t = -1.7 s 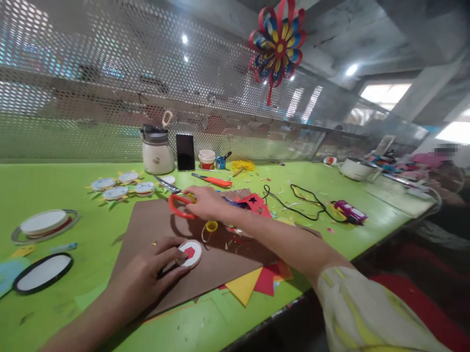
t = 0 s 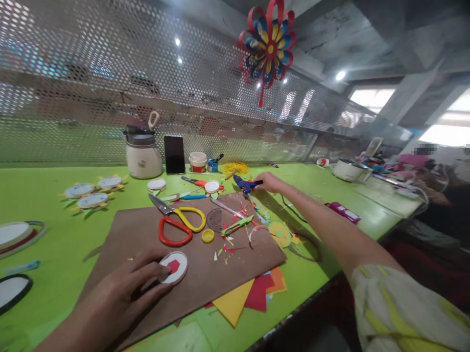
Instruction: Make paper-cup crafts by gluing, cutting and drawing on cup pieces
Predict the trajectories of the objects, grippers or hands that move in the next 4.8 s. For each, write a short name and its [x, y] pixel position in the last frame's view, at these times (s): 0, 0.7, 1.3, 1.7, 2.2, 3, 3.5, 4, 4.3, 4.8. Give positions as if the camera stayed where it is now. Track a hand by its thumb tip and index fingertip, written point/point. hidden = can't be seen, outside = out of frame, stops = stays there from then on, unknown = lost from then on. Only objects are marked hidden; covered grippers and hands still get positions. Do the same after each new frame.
translucent white pen: [228, 209] [228, 209] [228, 209] [228, 209] [228, 209] [228, 209] [225, 207] [261, 187] [264, 220] [247, 230]
blue glue gun: [246, 185] [241, 193] stops
small paper-cup turtle: [212, 187] [212, 187] [171, 170] [89, 168] [119, 175] stops
left hand: [169, 286]/[170, 276] [170, 284]/[171, 278] [169, 289]/[168, 291] [174, 296]/[174, 291] [171, 293]/[174, 288] [168, 283]/[171, 275] [169, 283]/[172, 276] [173, 288]/[178, 280] [173, 289]/[181, 283] [173, 289]/[182, 284]
right hand: [253, 188]/[252, 183] [221, 190]/[216, 182] [179, 176]/[178, 170] [88, 177]/[90, 169] [105, 168]/[105, 160] [252, 206]/[253, 203] [231, 209]/[232, 205] [251, 188]/[247, 175] [254, 213]/[247, 217] [225, 235]/[222, 238]

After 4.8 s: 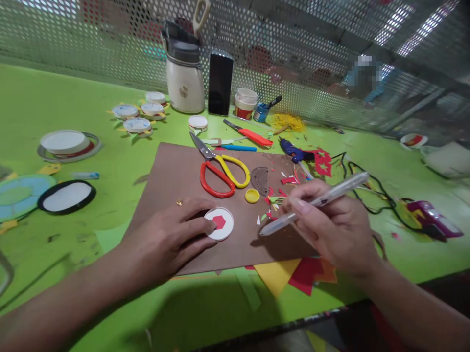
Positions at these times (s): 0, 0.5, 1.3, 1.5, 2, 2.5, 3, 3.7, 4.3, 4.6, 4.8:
translucent white pen: [314, 204] [276, 210] [269, 214] [270, 216] [269, 215] [269, 216] [273, 217] [277, 216] [277, 218] [276, 223] [276, 222]
right hand: [291, 205]/[285, 207] [245, 214]/[247, 219] [239, 217]/[238, 219] [239, 219]/[239, 222] [240, 218]/[238, 221] [242, 219]/[239, 221] [244, 222]/[244, 227] [245, 224]/[244, 227] [243, 225]/[242, 227] [241, 232]/[238, 233] [241, 231]/[239, 232]

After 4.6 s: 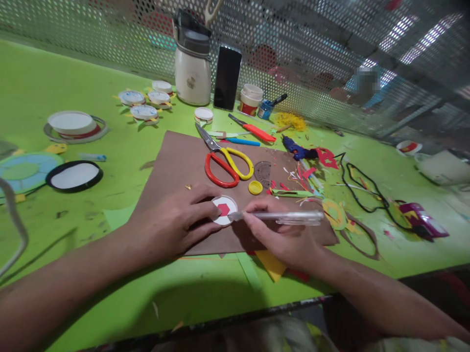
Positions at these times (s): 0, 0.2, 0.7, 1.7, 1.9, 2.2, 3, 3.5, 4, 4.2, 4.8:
translucent white pen: [275, 216] [276, 215] [276, 216] [269, 232] [269, 232] [274, 230] [277, 220] [276, 220] [275, 222] [275, 222] [280, 217]
right hand: [245, 217]/[242, 218] [245, 216]/[243, 217] [244, 218]/[243, 218] [243, 227]/[235, 227] [244, 227]/[237, 228] [247, 223]/[241, 227] [252, 217]/[246, 217] [251, 217]/[244, 218] [249, 217]/[244, 218] [250, 217]/[244, 220] [253, 213]/[246, 212]

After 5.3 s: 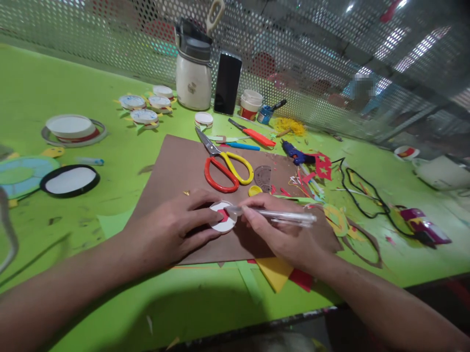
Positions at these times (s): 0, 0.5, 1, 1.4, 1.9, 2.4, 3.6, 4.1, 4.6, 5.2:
translucent white pen: [271, 214] [271, 215] [272, 216] [272, 217] [274, 216] [274, 227] [279, 224] [283, 216] [265, 203] [264, 204]
right hand: [244, 211]/[239, 213] [244, 212]/[239, 214] [245, 213]/[238, 215] [245, 213]/[239, 216] [248, 212]/[242, 213] [244, 225]/[239, 226] [252, 220]/[248, 225] [256, 211]/[251, 216] [239, 202]/[237, 210] [240, 204]/[236, 210]

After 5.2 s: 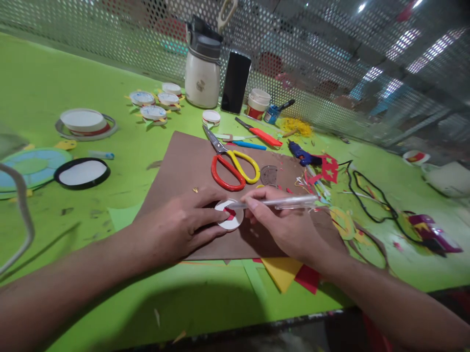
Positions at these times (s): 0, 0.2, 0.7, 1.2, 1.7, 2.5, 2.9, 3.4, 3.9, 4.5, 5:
translucent white pen: [272, 202] [271, 203] [273, 202] [273, 203] [278, 203] [273, 202] [275, 203] [279, 201] [282, 202] [265, 232] [269, 222]
right hand: [248, 202]/[244, 208] [247, 201]/[244, 209] [248, 200]/[244, 207] [248, 201]/[246, 208] [253, 199]/[250, 207] [246, 201]/[244, 208] [248, 200]/[246, 208] [252, 200]/[250, 208] [257, 198]/[254, 205] [245, 224]/[230, 219] [242, 217]/[234, 217]

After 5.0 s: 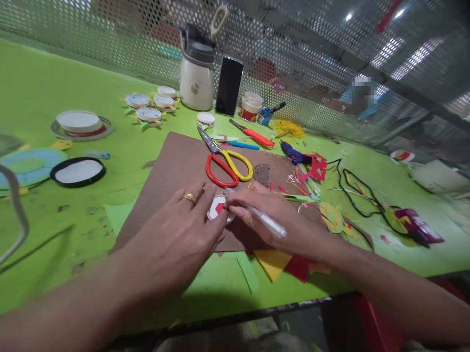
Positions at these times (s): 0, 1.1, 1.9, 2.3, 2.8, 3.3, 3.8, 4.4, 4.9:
translucent white pen: [258, 215] [258, 214] [269, 188] [259, 186] [254, 190] [254, 190] [245, 181] [238, 171] [242, 173]
left hand: [219, 228]/[230, 217] [226, 233]/[222, 211] [219, 232]/[221, 211] [221, 229]/[222, 214] [216, 228]/[220, 215] [220, 233]/[220, 214] [220, 230]/[220, 213] [218, 230]/[219, 217] [218, 232]/[220, 213]
right hand: [234, 211]/[226, 212] [235, 209]/[222, 209] [238, 193]/[233, 206] [228, 193]/[233, 204] [225, 195]/[229, 207] [224, 195]/[228, 209] [218, 189]/[227, 207] [212, 180]/[234, 194] [213, 180]/[234, 193]

